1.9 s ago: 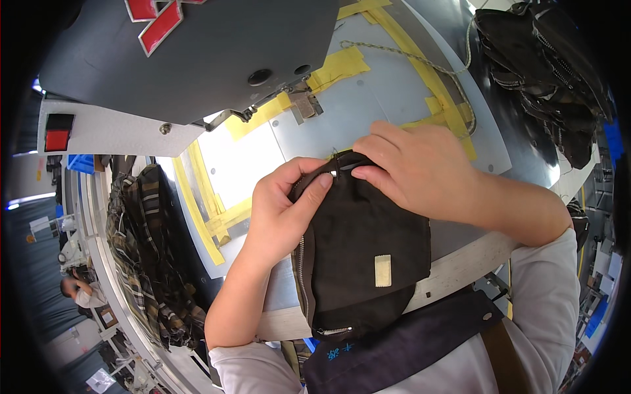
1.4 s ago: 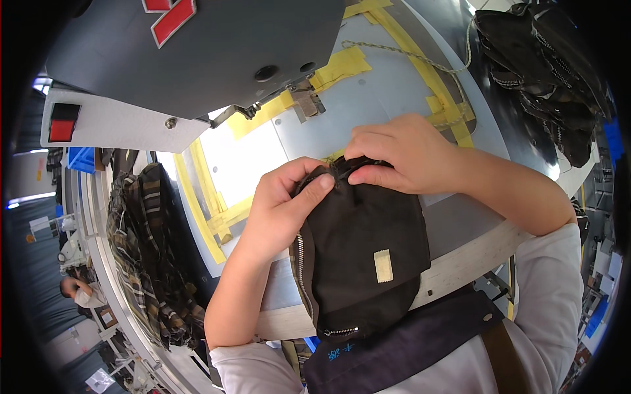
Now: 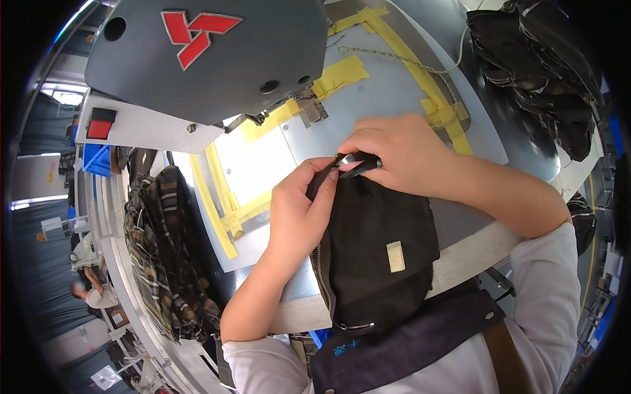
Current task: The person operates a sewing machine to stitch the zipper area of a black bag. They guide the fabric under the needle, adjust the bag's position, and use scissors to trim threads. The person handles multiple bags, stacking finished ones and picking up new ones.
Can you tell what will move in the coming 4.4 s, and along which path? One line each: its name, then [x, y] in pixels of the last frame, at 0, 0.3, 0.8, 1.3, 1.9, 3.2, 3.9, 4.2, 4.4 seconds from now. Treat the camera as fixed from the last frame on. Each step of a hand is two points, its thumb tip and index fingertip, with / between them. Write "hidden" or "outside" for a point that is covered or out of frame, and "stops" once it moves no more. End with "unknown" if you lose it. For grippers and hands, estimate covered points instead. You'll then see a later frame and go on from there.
green-handled thread snips: [363, 163] [365, 157] [369, 147] [362, 162] [388, 134] hidden hidden hidden hidden
left hand: [332, 173]/[331, 167] [334, 175]/[331, 170] [322, 171]/[321, 165] [334, 180]/[326, 173] [324, 174]/[317, 181] [340, 182]/[331, 188] [335, 183]/[328, 191] stops
right hand: [355, 171]/[352, 152] [362, 160]/[360, 151] [352, 156]/[355, 143] [351, 172]/[355, 156] [348, 132]/[358, 169] [353, 174]/[359, 208] [348, 175]/[362, 211] [348, 176]/[361, 211] [348, 179]/[357, 212]

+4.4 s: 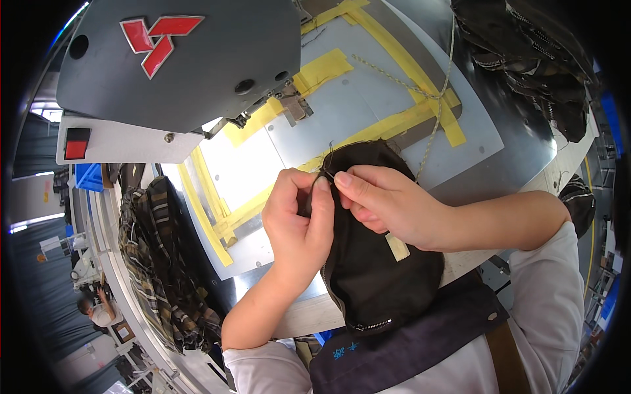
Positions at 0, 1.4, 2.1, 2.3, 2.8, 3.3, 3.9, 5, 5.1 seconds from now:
black zippered bag with yellow label: [381, 242] [378, 244] [373, 243] [373, 243] [371, 247] [370, 240] [360, 244] [419, 292] [419, 292]
green-handled thread snips: hidden [360, 164] [412, 88] [400, 87] stops
black zippered bag with yellow label: [546, 28] [546, 28] [546, 28] [546, 28] [546, 28] [546, 28] [546, 28] [568, 88] [565, 91]
left hand: [321, 181]/[315, 190] [324, 177]/[317, 178] [331, 169]/[331, 169] [332, 171]/[332, 171] [344, 187]/[333, 172] [343, 182]/[327, 156] [328, 181]/[319, 174] [520, 23]/[489, 13] [520, 28]/[493, 20]
right hand: [338, 177]/[350, 210] [344, 174]/[360, 163] [394, 96]/[396, 79] [364, 163]/[351, 135] [344, 159]/[349, 160] [344, 168]/[351, 159] [348, 171]/[348, 158] [543, 188]/[542, 182] [532, 199]/[530, 193]

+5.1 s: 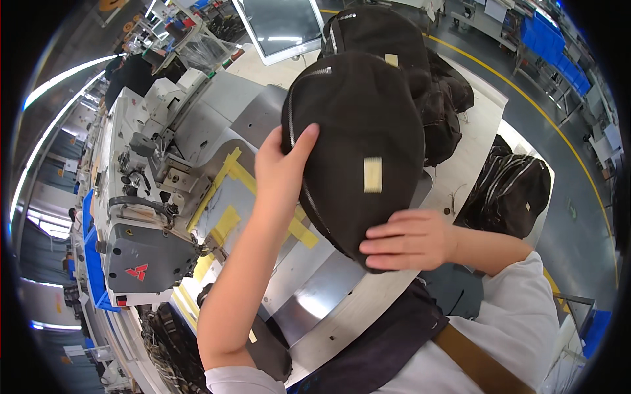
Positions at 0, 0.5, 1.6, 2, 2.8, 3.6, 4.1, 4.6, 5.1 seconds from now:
black zippered bag with yellow label: [355, 158] [321, 278] [299, 303] [293, 299] [299, 301] [301, 306] [303, 310] [307, 313] [308, 315]
left hand: [309, 126]/[301, 126] [284, 237]/[287, 234] [271, 273]/[263, 263] [267, 278]/[256, 267] [284, 260]/[283, 245] [297, 266]/[294, 253] [301, 269]/[297, 260] [305, 280]/[302, 266] [307, 281]/[304, 268]
right hand: [390, 255]/[373, 257] [363, 225]/[354, 222] [348, 263]/[352, 271] [344, 265]/[347, 272] [316, 259]/[310, 254] [314, 266]/[310, 257] [314, 268]/[312, 261] [314, 262]/[319, 270] [318, 265]/[325, 270]

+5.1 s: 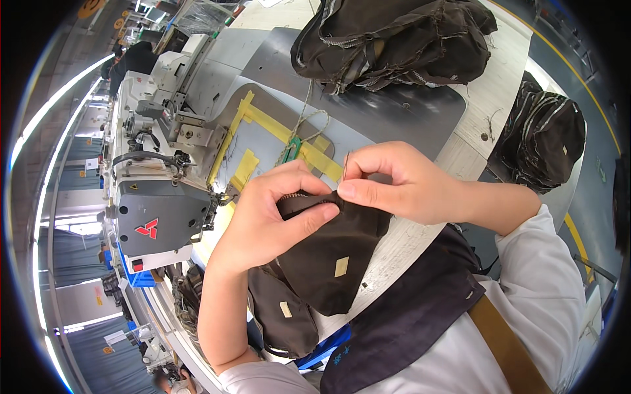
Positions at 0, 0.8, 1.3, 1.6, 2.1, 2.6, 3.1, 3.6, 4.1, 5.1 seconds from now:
black zippered bag with yellow label: [282, 312] [282, 312] [282, 312] [282, 312] [282, 312] [282, 312] [282, 312] [282, 312] [282, 312] [286, 280]
black zippered bag with yellow label: [330, 251] [328, 243] [258, 50] [338, 31] [421, 85] [546, 171] [525, 132] [543, 129] [543, 129] hidden
stack of black zippered bags: [392, 43] [392, 43] [392, 43] [405, 30] [439, 29] [546, 142] [532, 134] [542, 138] [542, 138] hidden
left hand: [331, 214]/[327, 198] [325, 205]/[321, 173] [190, 49]/[203, 38] outside/[287, 7] [459, 42]/[397, 14] [551, 135]/[559, 106] [521, 128]/[510, 106] [538, 150]/[537, 140] [252, 265]/[244, 246] [264, 234]/[261, 230]
right hand: [342, 192]/[353, 200] [349, 180]/[349, 195] [475, 7]/outside outside [471, 22]/[449, 21] [573, 144]/[560, 129] [570, 143]/[573, 133] [517, 114]/[516, 106] [543, 79]/[547, 86] outside

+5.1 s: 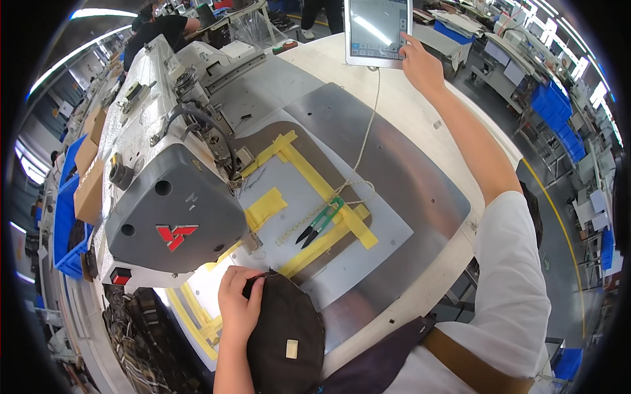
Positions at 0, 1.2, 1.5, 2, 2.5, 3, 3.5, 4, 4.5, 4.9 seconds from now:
right hand: [407, 58]/[403, 55] [412, 41]/[414, 39] [413, 41]/[415, 38] [413, 40]/[415, 38] [417, 55]/[413, 51] [418, 48]/[414, 45] [416, 39]/[413, 36] [421, 43]/[416, 38] [413, 62]/[410, 61] [413, 46]/[409, 43]

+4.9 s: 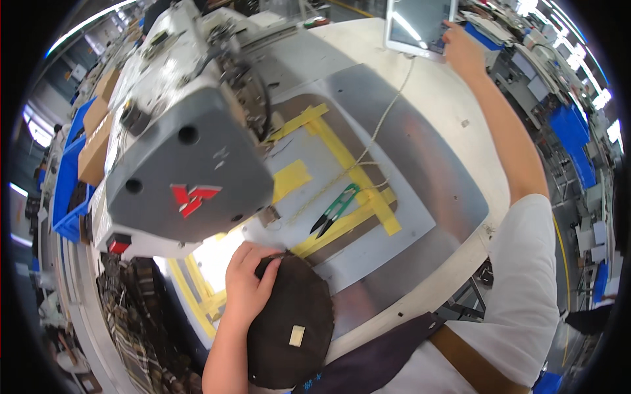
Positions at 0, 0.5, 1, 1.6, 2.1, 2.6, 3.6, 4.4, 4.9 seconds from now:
black zippered bag with yellow label: [290, 322] [290, 320] [286, 320] [317, 300] [324, 295] [324, 299] [322, 300] [313, 298] [318, 295]
green-handled thread snips: [335, 210] [335, 210] [335, 210] [330, 214] [389, 158] stops
left hand: [276, 262]/[275, 254] [275, 262]/[275, 254] [267, 255]/[265, 250] [265, 247]/[260, 245] [274, 240]/[275, 235] [285, 245]/[279, 238] [297, 267]/[297, 256] [289, 259]/[283, 247] [294, 255]/[280, 254]
right hand: [450, 43]/[446, 40] [451, 59]/[446, 55] [354, 206]/[336, 200] [352, 211]/[345, 200] [337, 212]/[331, 206] [298, 239]/[299, 234] [301, 242]/[300, 236] [310, 257]/[300, 252] [294, 242]/[291, 231]

